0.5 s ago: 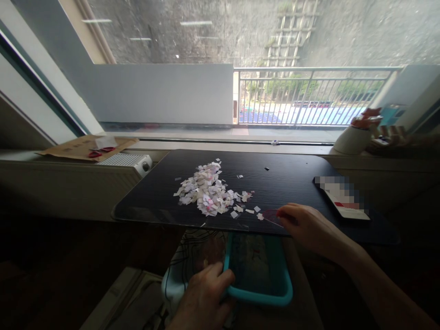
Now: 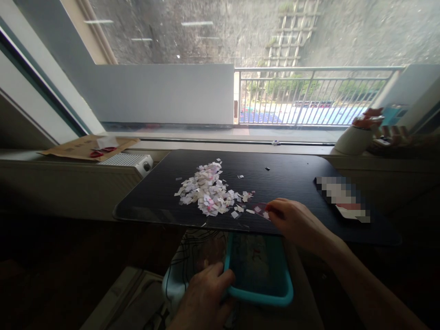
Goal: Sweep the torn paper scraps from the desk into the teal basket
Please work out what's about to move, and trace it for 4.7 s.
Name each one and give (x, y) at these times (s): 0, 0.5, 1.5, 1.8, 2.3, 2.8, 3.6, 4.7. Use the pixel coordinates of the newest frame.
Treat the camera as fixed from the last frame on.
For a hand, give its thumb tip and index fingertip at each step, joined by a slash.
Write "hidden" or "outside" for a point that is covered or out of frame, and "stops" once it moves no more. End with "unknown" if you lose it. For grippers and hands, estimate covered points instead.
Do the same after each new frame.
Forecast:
pink transparent protractor: (263, 210) (274, 213) (272, 222) (272, 228) (277, 229) (275, 235) (240, 220) (263, 218)
small bunch of white paper scraps: (258, 212) (260, 215) (257, 227) (258, 230) (263, 230) hidden hidden hidden
square white paper scrap: (234, 214) (234, 214) (234, 214) (234, 214) (234, 214) (234, 214) (230, 222) (247, 222)
right hand: (271, 213)/(266, 217) (283, 213)/(282, 218) (276, 221)/(276, 228) (280, 227)/(278, 233) (285, 229)/(285, 236) (286, 235)/(287, 244) (249, 219)/(252, 227) (271, 217)/(272, 224)

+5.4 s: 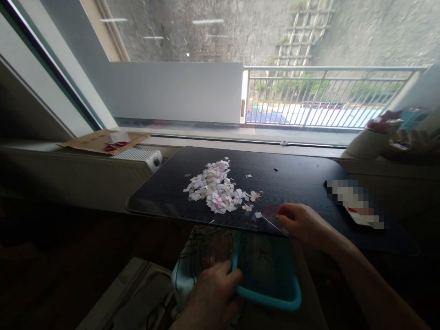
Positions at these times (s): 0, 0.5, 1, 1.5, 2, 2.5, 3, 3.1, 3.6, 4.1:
pink transparent protractor: (273, 215) (287, 224) (288, 228) (282, 203) (283, 204) (284, 206) stops
square white paper scrap: (258, 215) (271, 222) (273, 225) (262, 219) (262, 219) (262, 219) (262, 219) (262, 219) hidden hidden
right hand: (280, 216)/(280, 223) (294, 223)/(295, 231) (292, 227)/(294, 236) (288, 205)/(290, 206) (265, 212)/(260, 214) (264, 209)/(260, 211) (281, 226)/(265, 221) (277, 229)/(259, 222) (266, 229)/(250, 220) (263, 233)/(241, 222)

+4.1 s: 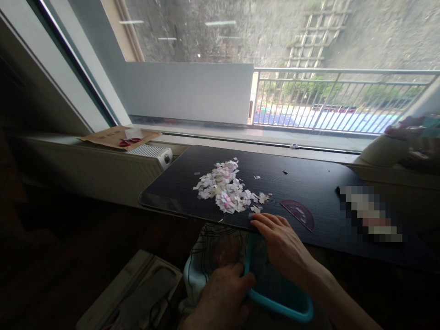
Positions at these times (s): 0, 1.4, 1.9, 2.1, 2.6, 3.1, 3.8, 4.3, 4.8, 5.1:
pink transparent protractor: (298, 214) (295, 238) (271, 223) (259, 224) (253, 222) (250, 235) (279, 204) (277, 204) (282, 206) (280, 214)
teal plastic basket: (276, 279) (276, 272) (275, 275) (275, 274) (278, 279) (274, 279) (264, 266) (263, 265) (264, 266) (275, 272)
left hand: (245, 302)/(249, 294) (239, 296)/(247, 291) (244, 298)/(247, 292) (244, 298)/(246, 292) (249, 300)/(252, 294) (245, 301)/(249, 292) (231, 292)/(237, 285) (231, 290)/(237, 282) (232, 290)/(237, 283) (244, 294)/(248, 286)
right hand: (271, 235)/(250, 223) (300, 241)/(290, 235) (281, 228)/(272, 222) (270, 224)/(261, 219) (262, 226)/(254, 221) (265, 238)/(255, 229) (282, 203)/(279, 197) (280, 206)/(277, 199) (285, 212)/(283, 206) (283, 226)/(279, 221)

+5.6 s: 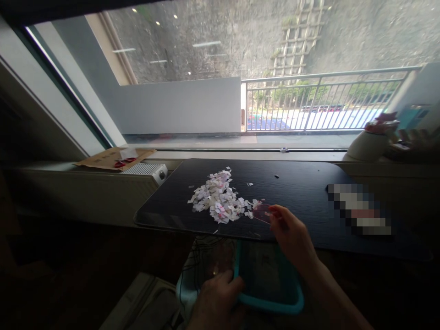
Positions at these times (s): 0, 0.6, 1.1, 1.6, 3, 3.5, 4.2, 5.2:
pink transparent protractor: (263, 212) (272, 212) (271, 211) (270, 213) (283, 236) (282, 238) (280, 226) (274, 211)
small bunch of white paper scraps: hidden (254, 219) (258, 218) (262, 219) (268, 238) (268, 237) (268, 235) hidden
left hand: (236, 307)/(242, 298) (233, 304)/(240, 299) stops
right hand: (270, 220)/(266, 212) (279, 214)/(275, 208) (281, 214)/(277, 208) (279, 214)/(276, 209) (297, 240)/(293, 235) (293, 241)/(290, 237) (294, 234)/(289, 231) (280, 211)/(278, 209)

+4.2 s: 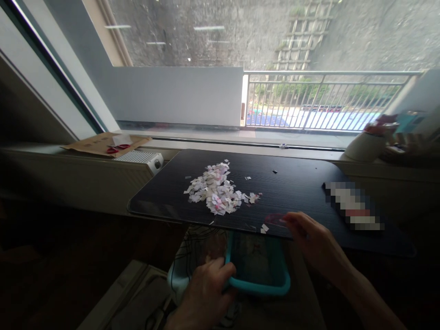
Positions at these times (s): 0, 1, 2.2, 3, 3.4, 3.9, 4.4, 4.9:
pink transparent protractor: (276, 220) (271, 205) (275, 210) (282, 213) (261, 205) (273, 209) (278, 215) (265, 209)
small bunch of white paper scraps: hidden (258, 206) (263, 215) (264, 217) (264, 217) (264, 217) (268, 220) (266, 221)
right hand: (290, 229)/(285, 225) (277, 206)/(275, 204) (282, 211)/(280, 210) (291, 214)/(289, 214) (274, 206)/(270, 205) (281, 211)/(278, 210) (285, 215)/(282, 215) (271, 213)/(268, 212)

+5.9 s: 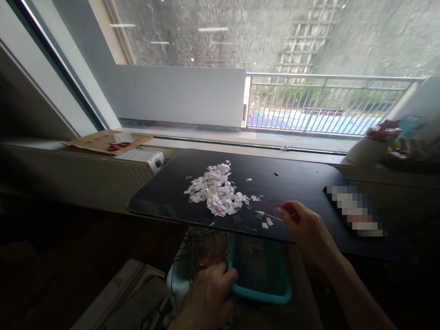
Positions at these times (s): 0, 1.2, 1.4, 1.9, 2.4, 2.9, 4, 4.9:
pink transparent protractor: (275, 209) (259, 208) (249, 224) (243, 223) (241, 228) (271, 215) (264, 197) (278, 215)
teal plastic basket: (261, 269) (261, 269) (262, 272) (274, 282) (270, 283) (260, 272) stops
pink and white paper scraps: (256, 198) (256, 198) (256, 198) (256, 198) (256, 198) (256, 198) (257, 198) (266, 215)
left hand: (227, 295)/(232, 290) (231, 297)/(235, 290) (231, 299)/(236, 292) (245, 312)/(246, 302) (243, 311)/(244, 302) (226, 295)/(230, 291) (224, 296)/(230, 291) (223, 297)/(231, 292)
right hand: (283, 212)/(280, 211) (267, 215)/(263, 211) (263, 227)/(258, 224) (256, 226)/(251, 223) (254, 235)/(248, 232) (285, 218)/(277, 215) (276, 202)/(269, 198) (288, 219)/(281, 216)

